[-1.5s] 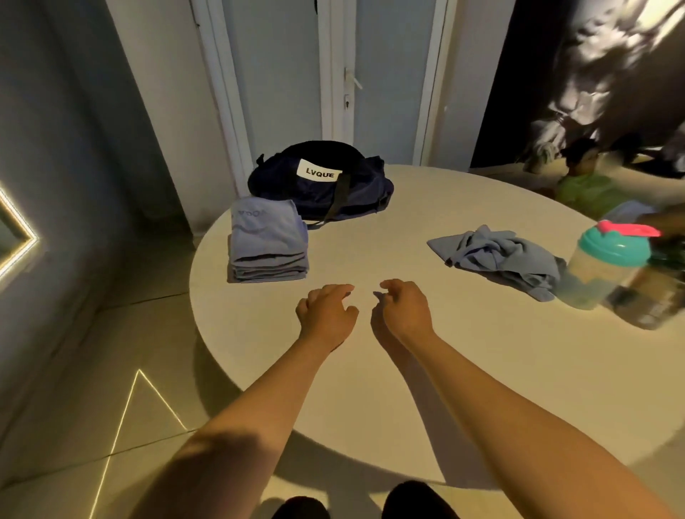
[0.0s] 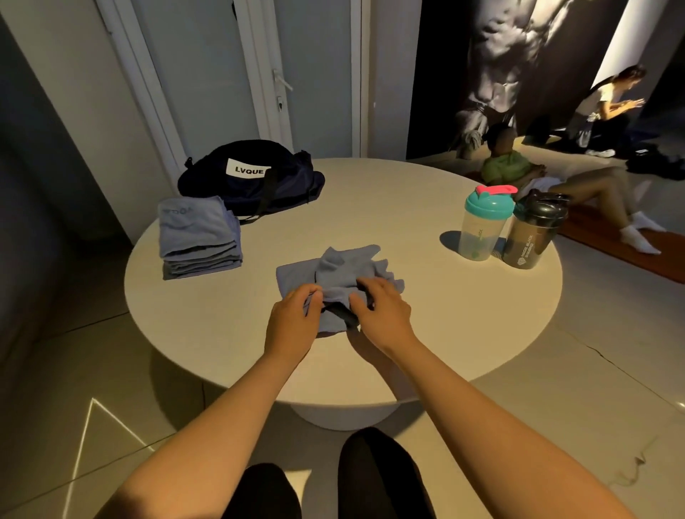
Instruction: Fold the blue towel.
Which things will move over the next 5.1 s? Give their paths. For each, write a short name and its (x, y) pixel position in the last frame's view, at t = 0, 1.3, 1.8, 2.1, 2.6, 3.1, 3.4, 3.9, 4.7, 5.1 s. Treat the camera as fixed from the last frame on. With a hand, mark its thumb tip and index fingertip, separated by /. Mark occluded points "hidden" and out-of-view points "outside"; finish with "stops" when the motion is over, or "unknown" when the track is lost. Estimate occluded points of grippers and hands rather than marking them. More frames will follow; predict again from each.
blue towel: (340, 280) (331, 308) (319, 309) (295, 307) (314, 302) (325, 320) (321, 328) (317, 313) (296, 313) (286, 316)
left hand: (315, 292)/(321, 294) (313, 309)/(306, 312) (307, 308)/(308, 283) (324, 308)/(320, 273) (326, 310)/(329, 314) (321, 332)/(325, 310) (290, 312)/(290, 298) (264, 314)/(246, 292) (302, 315)/(294, 292) (341, 307)/(348, 289)
right hand: (355, 292)/(358, 279) (351, 317)/(363, 297) (352, 307)/(381, 277) (332, 324)/(329, 302) (361, 306)/(356, 321) (357, 301)/(358, 305) (356, 314)/(340, 293) (367, 301)/(370, 281) (319, 315)/(315, 303) (384, 294)/(392, 287)

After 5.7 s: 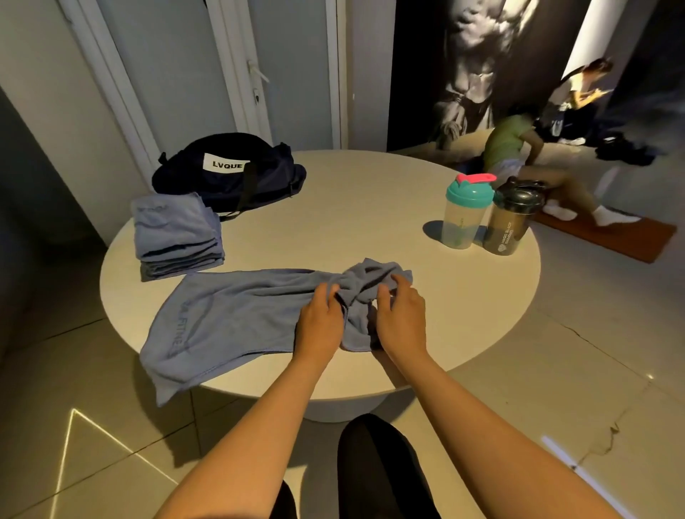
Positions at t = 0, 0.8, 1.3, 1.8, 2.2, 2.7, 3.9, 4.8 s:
blue towel: (280, 314) (300, 318) (313, 319) (326, 324) (323, 308) (323, 315) (286, 308) (308, 313)
left hand: (332, 292)/(337, 284) (365, 317)/(367, 297) (355, 303)/(360, 291) (353, 306)/(354, 291) (318, 263)/(322, 253) (355, 310)/(343, 283) (379, 288)/(387, 283) (391, 326)/(378, 292)
right hand: (385, 285)/(387, 279) (417, 299)/(422, 275) (412, 296)/(416, 304) (383, 296)/(379, 287) (365, 285)/(367, 260) (362, 296)/(359, 285) (393, 286)/(387, 288) (427, 305)/(447, 283)

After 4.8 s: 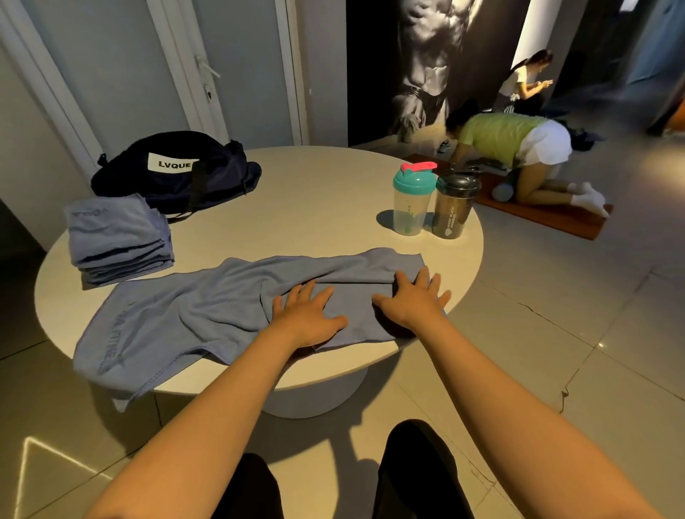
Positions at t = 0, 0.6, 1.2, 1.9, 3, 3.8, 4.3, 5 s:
blue towel: (260, 310) (277, 310) (278, 319) (261, 322) (320, 290) (308, 297) (300, 302) (298, 308)
left hand: (343, 316)/(330, 284) (377, 298)/(366, 275) (401, 317)/(410, 294) (326, 251)/(341, 253) (284, 298)/(283, 279) (224, 310)/(241, 303) (194, 328)/(209, 315) (207, 349)/(214, 331)
right hand: (377, 293)/(397, 271) (386, 292)/(384, 278) (443, 299)/(449, 289) (354, 287)/(331, 253) (348, 295)/(347, 294) (254, 339)/(256, 327) (241, 351)/(229, 353) (237, 352)/(234, 350)

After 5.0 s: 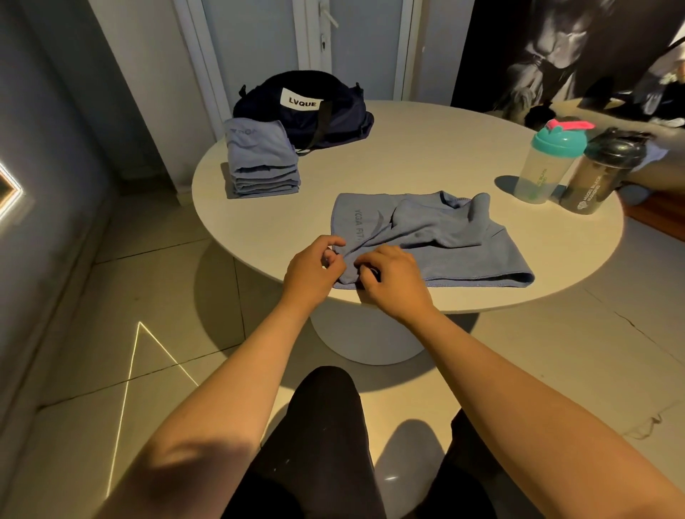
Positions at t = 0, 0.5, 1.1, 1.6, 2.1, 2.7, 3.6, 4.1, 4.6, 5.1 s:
blue towel: (426, 240) (423, 241) (422, 237) (422, 241) (416, 242) (410, 246) (416, 242) stops
left hand: (337, 259)/(344, 245) (330, 261)/(342, 256) (373, 271)/(382, 264) (373, 276)/(380, 277) (388, 211)/(397, 201) (356, 211)/(357, 197) (355, 217)/(366, 199) (344, 216)/(351, 206) (339, 224)/(356, 210) (350, 220)/(349, 204)
right hand: (365, 266)/(358, 266) (364, 273)/(351, 272) (423, 285)/(409, 268) (419, 281)/(403, 277) (440, 225)/(434, 225) (415, 230)/(416, 218) (373, 223)/(371, 201) (374, 224)/(373, 210) (363, 208)/(359, 194) (381, 206)/(377, 194)

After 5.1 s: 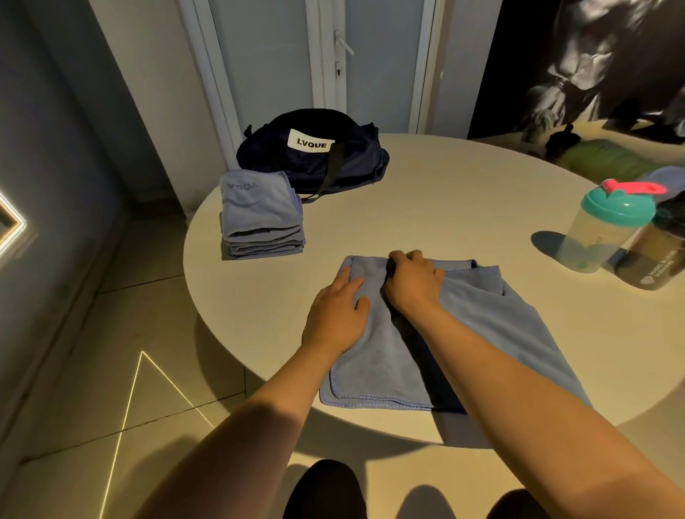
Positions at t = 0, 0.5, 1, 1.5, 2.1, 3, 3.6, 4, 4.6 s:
blue towel: (441, 330) (441, 327) (439, 328) (441, 334) (436, 330) (398, 324) stops
left hand: (360, 295)/(360, 272) (340, 296)/(349, 273) (329, 308)/(340, 297) (337, 321)/(345, 303) (328, 322)/(331, 300) (445, 288)/(439, 268) (446, 294)/(440, 266) (448, 298)/(431, 270) (415, 260)/(422, 250)
right hand: (398, 276)/(393, 259) (360, 284)/(357, 266) (369, 329)/(366, 318) (363, 350)/(353, 332) (377, 338)/(378, 320) (483, 278)/(475, 255) (502, 260)/(495, 248) (470, 281)/(472, 267) (443, 277)/(454, 258)

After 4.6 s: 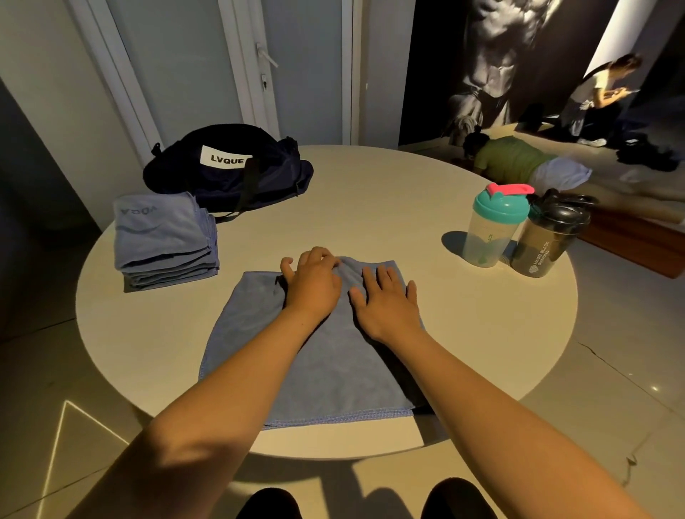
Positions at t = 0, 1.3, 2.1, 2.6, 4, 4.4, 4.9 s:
blue towel: (319, 338) (329, 342) (329, 341) (327, 340) (336, 338) stops
left hand: (329, 273)/(337, 262) (288, 291)/(278, 284) (280, 290)/(273, 268) (246, 292)/(245, 287) (254, 299)/(253, 275) (260, 299)/(256, 274) (258, 295)/(253, 276)
right hand: (355, 287)/(368, 267) (300, 298)/(310, 276) (290, 301)/(307, 274) (305, 305)/(304, 297) (302, 310)/(327, 290) (292, 306)/(310, 285) (294, 307)/(318, 284)

